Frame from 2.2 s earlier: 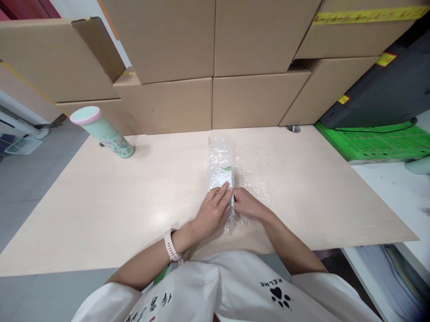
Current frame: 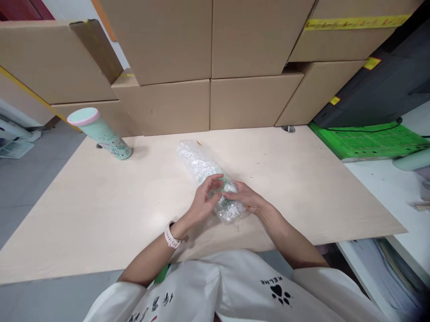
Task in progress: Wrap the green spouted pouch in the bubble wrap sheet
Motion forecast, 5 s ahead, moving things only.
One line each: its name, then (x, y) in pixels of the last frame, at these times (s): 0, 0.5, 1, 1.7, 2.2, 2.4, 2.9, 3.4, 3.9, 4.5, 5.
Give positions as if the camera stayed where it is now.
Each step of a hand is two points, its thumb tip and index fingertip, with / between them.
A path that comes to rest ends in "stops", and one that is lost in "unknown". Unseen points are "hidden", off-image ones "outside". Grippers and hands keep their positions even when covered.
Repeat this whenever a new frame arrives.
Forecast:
green spouted pouch: (223, 191) (215, 191) (218, 182) (210, 179) (209, 178) (211, 177) (214, 182) (231, 183) (218, 184) (210, 191) (206, 193)
clear bubble wrap sheet: (212, 180) (214, 191) (217, 183) (209, 177) (209, 180) (217, 171) (220, 170) (231, 172) (225, 172) (222, 180) (242, 182)
left hand: (223, 190)/(225, 175) (185, 167)/(209, 168) (217, 180)/(217, 177) (209, 183)/(211, 166) (199, 181)/(195, 170) (202, 178)/(208, 172) (201, 184)/(197, 172) (211, 186)/(214, 183) (203, 179)/(209, 182) (195, 176)/(195, 171) (177, 173)/(175, 164)
right hand: (223, 194)/(220, 185) (224, 200)/(218, 189) (220, 185)/(224, 174) (211, 194)/(208, 178) (221, 183)/(222, 182) (215, 193)/(214, 177) (244, 181)/(230, 173) (247, 178)/(239, 180) (239, 185)/(224, 176) (223, 191)/(214, 191) (212, 205)/(206, 191)

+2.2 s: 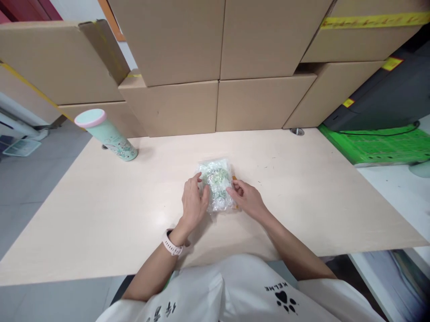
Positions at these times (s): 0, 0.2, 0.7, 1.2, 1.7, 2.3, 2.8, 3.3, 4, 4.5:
green spouted pouch: (216, 182) (219, 182) (221, 187) (239, 187) (226, 189) (217, 196) (213, 198) (214, 199) (193, 206) (192, 207)
clear bubble wrap sheet: (216, 184) (225, 176) (227, 174) (238, 177) (234, 177) (230, 185) (251, 188) (248, 189) stops
left hand: (206, 185)/(202, 174) (210, 183)/(215, 177) (208, 188)/(204, 176) (218, 191)/(221, 187) (210, 184)/(216, 186) (202, 180)/(201, 174) (184, 177)/(182, 168) (198, 201)/(200, 187) (177, 211)/(181, 196) (181, 209)/(174, 199)
right hand: (229, 188)/(229, 187) (224, 199)/(222, 182) (252, 186)/(237, 177) (255, 183)/(246, 184) (250, 192)/(233, 182) (232, 197)/(222, 197) (219, 211)/(213, 196) (220, 202)/(218, 181) (221, 201)/(218, 184) (204, 228)/(195, 209)

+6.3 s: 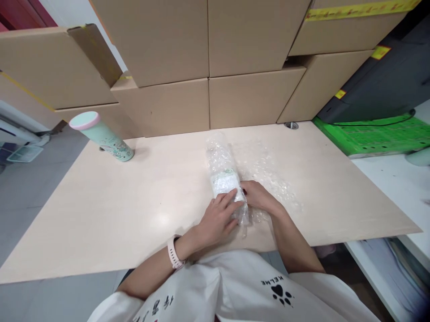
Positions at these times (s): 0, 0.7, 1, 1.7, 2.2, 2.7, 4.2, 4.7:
green spouted pouch: (227, 191) (225, 191) (240, 188) (242, 187) (241, 188) (222, 207) (227, 179) (226, 187)
clear bubble wrap sheet: (245, 180) (241, 183) (236, 173) (240, 174) (239, 172) (216, 190) (228, 183) (234, 166)
left hand: (236, 219)/(245, 205) (220, 200)/(212, 182) (249, 220)/(252, 195) (255, 212)/(258, 196) (252, 217)/(254, 202) (217, 171)/(224, 160) (220, 175)/(219, 162) (201, 172)/(197, 165)
right hand: (239, 194)/(242, 200) (233, 191)/(231, 187) (243, 191)/(242, 191) (260, 184)/(267, 192) (257, 190)/(259, 191) (234, 210)/(232, 199) (231, 175)/(228, 161) (256, 156)/(249, 155)

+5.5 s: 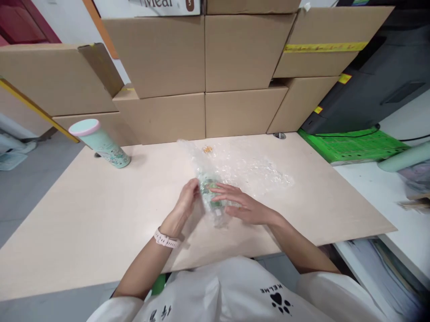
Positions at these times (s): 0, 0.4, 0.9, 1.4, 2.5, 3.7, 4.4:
green spouted pouch: (212, 193) (212, 195) (220, 194) (235, 192) (214, 199) (219, 192) (219, 192)
clear bubble wrap sheet: (232, 177) (238, 181) (257, 187) (258, 183) (252, 182) (251, 184) (254, 183)
left hand: (198, 178)/(202, 180) (188, 179)/(186, 172) (216, 210)/(218, 192) (189, 219)/(195, 205) (195, 213)/(191, 203) (229, 208)/(231, 189) (228, 200)/(235, 191)
right hand: (225, 205)/(213, 199) (230, 195)/(226, 195) (229, 192)/(231, 194) (244, 182)/(250, 195) (217, 196)/(223, 193) (226, 204)/(221, 204) (235, 201)/(235, 202)

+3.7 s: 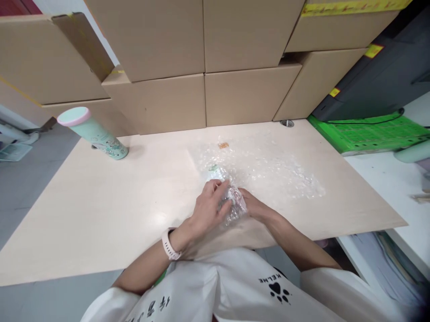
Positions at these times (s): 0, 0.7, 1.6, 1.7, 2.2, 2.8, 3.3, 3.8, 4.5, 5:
green spouted pouch: (219, 185) (219, 186) (218, 193) (216, 194) (215, 196) (221, 185) (226, 187) (229, 181) (239, 179) (231, 183)
clear bubble wrap sheet: (253, 177) (256, 176) (252, 179) (251, 179) (248, 181) (245, 183) (249, 186) (246, 183) (235, 171) (230, 181)
left hand: (229, 202)/(232, 182) (229, 193)/(236, 184) (219, 183)/(222, 174) (206, 186)/(203, 175) (205, 196)/(199, 186) (236, 216)/(246, 196) (217, 198)/(216, 190) (226, 202)/(222, 183) (246, 207)/(254, 191) (233, 199)/(239, 187)
right hand: (226, 198)/(221, 198) (236, 194)/(235, 195) (226, 201)/(236, 210) (227, 200)/(236, 210) (228, 201)/(226, 197) (233, 202)/(228, 203) (237, 197)/(229, 196) (236, 199)/(230, 190) (255, 178)/(259, 180) (238, 197)/(235, 187)

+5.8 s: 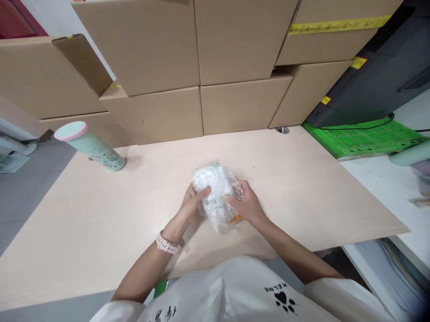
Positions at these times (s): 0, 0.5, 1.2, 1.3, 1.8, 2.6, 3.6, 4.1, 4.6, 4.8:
green spouted pouch: (216, 191) (212, 187) (215, 190) (219, 194) (215, 185) (204, 184) (209, 191) (204, 193) (200, 192) (194, 198)
clear bubble wrap sheet: (217, 196) (213, 194) (217, 194) (224, 189) (227, 171) (226, 175) (251, 180) (249, 189) stops
left hand: (211, 187)/(207, 177) (215, 193)/(208, 173) (202, 186)/(200, 179) (201, 183)/(208, 181) (198, 188)/(192, 176) (182, 180)/(176, 172) (189, 189)/(182, 172) (184, 188)/(184, 194) (194, 197)/(190, 189) (187, 204)/(183, 192)
right hand: (225, 196)/(231, 178) (212, 198)/(207, 175) (223, 177)/(229, 185) (225, 177)/(226, 184) (261, 161)/(261, 155) (220, 191)/(215, 186) (215, 211)/(206, 188) (213, 209)/(206, 187) (209, 206)/(207, 182) (208, 207)/(207, 183)

